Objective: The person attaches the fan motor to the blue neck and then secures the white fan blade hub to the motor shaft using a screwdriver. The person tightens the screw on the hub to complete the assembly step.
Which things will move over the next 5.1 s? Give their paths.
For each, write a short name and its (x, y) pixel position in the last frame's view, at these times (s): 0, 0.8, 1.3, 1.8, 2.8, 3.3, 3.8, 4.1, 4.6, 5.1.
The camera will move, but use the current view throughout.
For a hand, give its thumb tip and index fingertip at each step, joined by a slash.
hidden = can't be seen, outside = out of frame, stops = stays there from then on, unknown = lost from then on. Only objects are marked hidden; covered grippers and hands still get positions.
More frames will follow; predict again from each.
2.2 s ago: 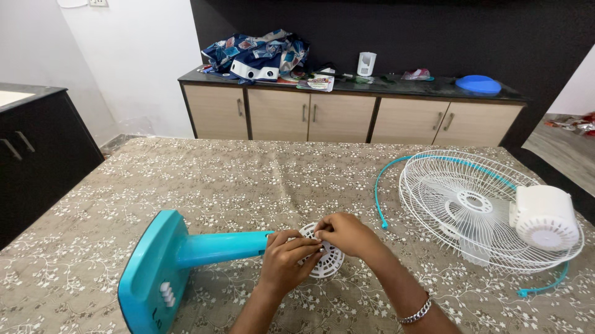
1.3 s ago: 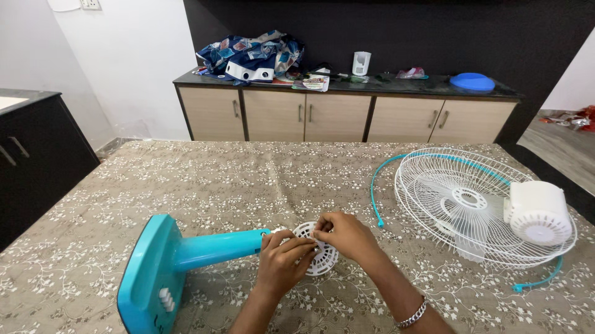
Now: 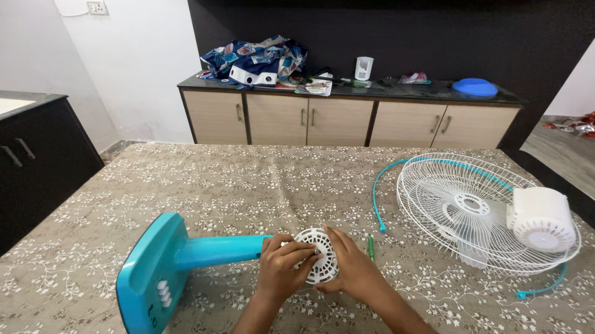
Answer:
right hand: (314, 293)/(329, 225) (321, 293)/(328, 226) (324, 263)/(323, 226) (321, 243)/(318, 241) (317, 235)/(320, 235) (317, 237)/(321, 238) (313, 239)/(319, 236) (313, 242)/(318, 236) (319, 241)/(316, 234) (318, 247)/(317, 240)

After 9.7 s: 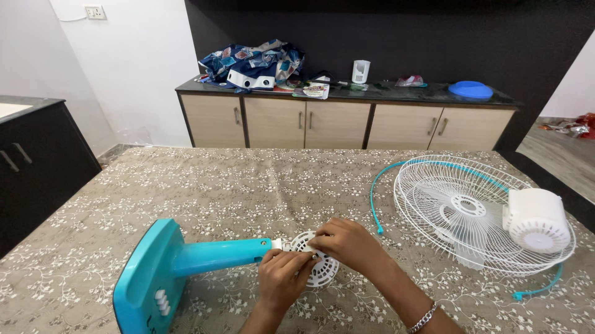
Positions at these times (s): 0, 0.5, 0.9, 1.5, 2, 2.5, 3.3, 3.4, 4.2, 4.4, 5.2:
right hand: (315, 250)/(314, 245) (315, 244)/(314, 232) (313, 240)/(315, 229) (314, 241)/(319, 232) (318, 248)/(314, 243) (314, 249)/(315, 244) (322, 246)/(314, 242) (318, 248)/(315, 242) (317, 249)/(319, 239) (319, 246)/(316, 229) (318, 246)/(313, 237)

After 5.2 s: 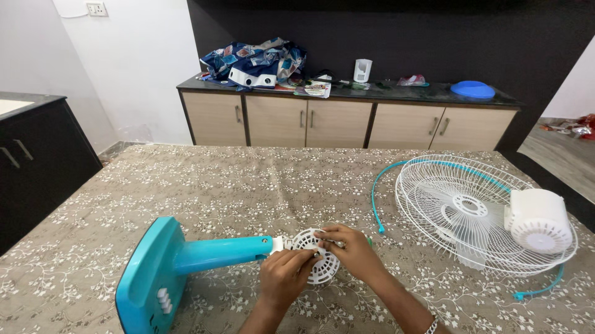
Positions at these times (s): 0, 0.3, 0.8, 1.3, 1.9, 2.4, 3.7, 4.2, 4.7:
round white perforated motor housing: (317, 257) (317, 259) (322, 260) (322, 265) (324, 273) stops
left hand: (319, 259)/(313, 254) (321, 257)/(314, 252) (326, 260)/(316, 257) (323, 272)/(329, 267) (330, 283)/(332, 277) (330, 283)/(333, 275) stops
right hand: (319, 245)/(314, 236) (325, 242)/(318, 238) (331, 246)/(323, 238) (334, 252)/(327, 245) (334, 259)/(328, 249) (335, 258)/(329, 247) (330, 255)/(324, 245) (331, 260)/(321, 255) (329, 259)/(322, 254)

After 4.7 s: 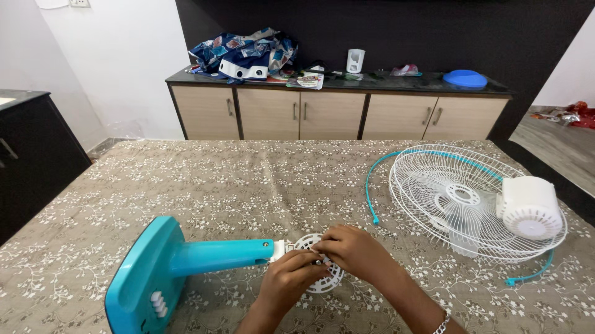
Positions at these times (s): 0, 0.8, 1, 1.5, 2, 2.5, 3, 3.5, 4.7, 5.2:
round white perforated motor housing: (319, 264) (319, 264) (319, 263) (319, 262) (317, 257) (318, 259) (318, 259) (317, 257) (315, 252) (312, 248)
green screwdriver: hidden hidden hidden hidden hidden hidden hidden hidden (376, 212) (333, 222)
left hand: (323, 273)/(325, 270) (322, 274)/(325, 271) (323, 272)/(325, 270) (322, 270)/(324, 268) (315, 264)/(324, 260) (313, 267)/(324, 262) (316, 265)/(325, 262) (313, 265)/(324, 262) (314, 255)/(309, 247) (314, 252)/(310, 246)
right hand: (324, 253)/(317, 248) (323, 255)/(318, 246) (321, 253)/(319, 247) (321, 252)/(321, 243) (319, 247)/(322, 239) (318, 248)/(319, 241) (317, 249)/(321, 242) (319, 248)/(322, 239) (368, 217)/(368, 212) (326, 229)/(323, 222)

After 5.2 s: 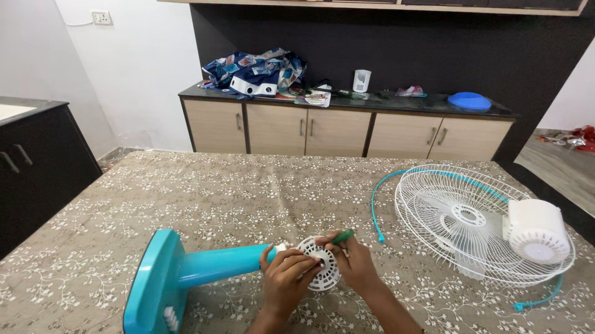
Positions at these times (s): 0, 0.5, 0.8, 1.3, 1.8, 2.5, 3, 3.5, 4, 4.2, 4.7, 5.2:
green screwdriver: (340, 238) (338, 243) (342, 241) (331, 252) (327, 257) hidden hidden (325, 257) (338, 248) (343, 245) (346, 253) (344, 255)
right hand: (333, 245)/(330, 238) (326, 248)/(328, 242) (329, 246)/(332, 242) (321, 254)/(328, 230) (329, 258)/(323, 243) (319, 266)/(315, 253) (321, 260)/(320, 249) (315, 265)/(316, 247) (321, 259)/(317, 247) (333, 248)/(333, 241) (331, 305)/(334, 240) (326, 290)/(328, 246)

